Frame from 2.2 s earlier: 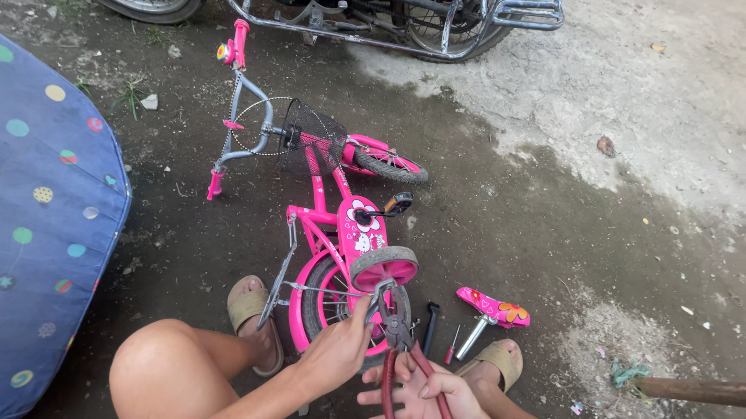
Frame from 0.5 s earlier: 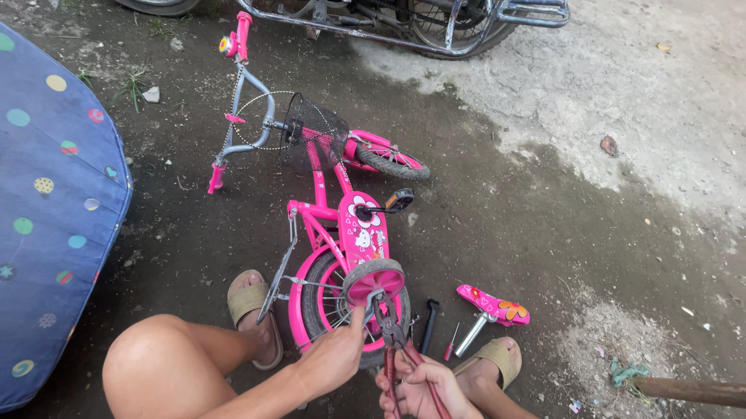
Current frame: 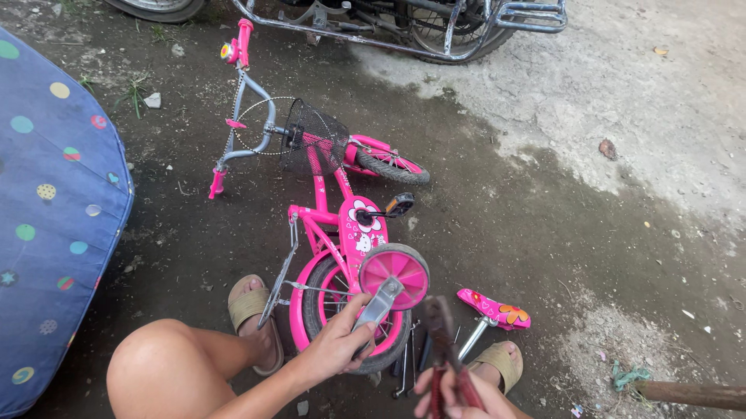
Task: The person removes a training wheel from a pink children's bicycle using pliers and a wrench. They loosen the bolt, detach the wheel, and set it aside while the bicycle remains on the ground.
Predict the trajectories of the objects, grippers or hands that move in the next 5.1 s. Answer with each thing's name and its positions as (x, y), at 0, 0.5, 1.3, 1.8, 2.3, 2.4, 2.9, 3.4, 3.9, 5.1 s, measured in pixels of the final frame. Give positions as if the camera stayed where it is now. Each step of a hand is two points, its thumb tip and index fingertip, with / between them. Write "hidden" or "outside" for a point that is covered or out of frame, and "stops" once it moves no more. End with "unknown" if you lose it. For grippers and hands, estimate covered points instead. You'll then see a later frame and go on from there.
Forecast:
pink training wheel with metal bracket: (392, 279) (377, 285) (365, 271) (369, 279) (371, 281) (362, 273) (376, 271) (372, 274) (374, 273) (381, 273)
red-handled pliers: (445, 355) (418, 346) (469, 339) (408, 336) (401, 334) (426, 336) (412, 330) (412, 318) (415, 314) (408, 324)
left hand: (372, 326)/(381, 305) (371, 327)/(370, 314) (370, 318)/(356, 288) (371, 326)/(356, 301) (369, 331)/(358, 299) (364, 317)/(353, 286) (373, 324)/(362, 292) (366, 327)/(356, 293) (369, 329)/(357, 291) (359, 332)/(355, 301)
right hand: (448, 408)/(448, 400) (418, 370)/(416, 360) (459, 344)/(455, 352) (403, 352)/(408, 337) (397, 351)/(401, 343) (422, 349)/(417, 342) (401, 353)/(422, 350) (402, 331)/(420, 322) (409, 326)/(427, 319) (414, 350)/(411, 336)

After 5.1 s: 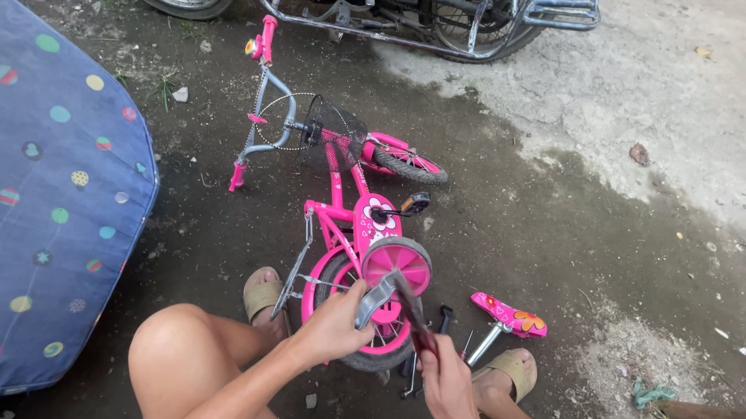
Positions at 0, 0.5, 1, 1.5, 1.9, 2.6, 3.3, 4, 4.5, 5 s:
pink training wheel with metal bracket: (394, 271) (391, 261) (393, 269) (401, 277) (405, 284) (402, 283) (398, 263) (398, 273) stops
red-handled pliers: (418, 325) (435, 346) (424, 337) (412, 332) (411, 336) (401, 334) (425, 332) (415, 329) (415, 324) (423, 337)
left hand: (368, 328)/(366, 297) (358, 314)/(360, 288) (361, 323)/(365, 289) (376, 331)/(375, 302) (373, 317)/(373, 313) (370, 322)/(373, 315) (372, 329)/(373, 287) (374, 335)/(370, 298) (362, 328)/(363, 299) (359, 330)/(366, 295)
right hand: (423, 352)/(421, 337) (438, 371)/(438, 350) (427, 362)/(424, 352) (423, 361)/(422, 352) (420, 365)/(414, 351) (408, 362)/(396, 358) (440, 365)/(431, 354) (420, 357)/(426, 343) (424, 353)/(422, 344) (432, 359)/(421, 351)

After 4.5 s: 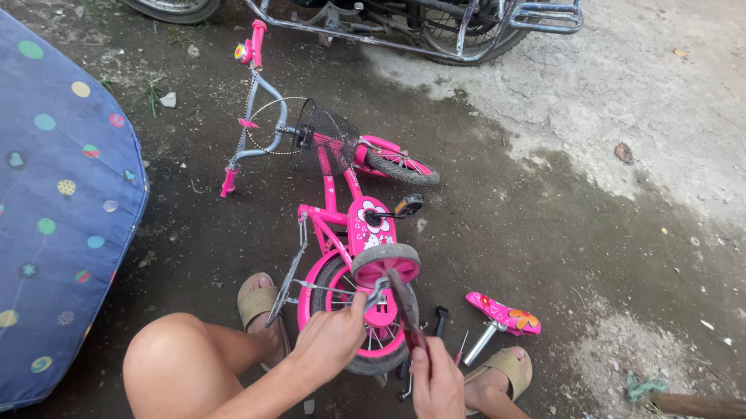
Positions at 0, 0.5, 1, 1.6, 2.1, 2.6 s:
pink training wheel with metal bracket: (385, 268) (389, 271) (392, 277) (385, 266) (375, 271) (387, 283)
left hand: (358, 328)/(358, 300) (355, 331)/(361, 296) (366, 338)/(362, 306) (354, 326)/(359, 295) (361, 323)/(357, 294) (371, 325)/(378, 307)
right hand: (419, 351)/(417, 343) (427, 358)/(416, 350) (418, 361)/(414, 355) (416, 369)/(420, 328) (426, 363)/(427, 335) (412, 359)/(409, 340)

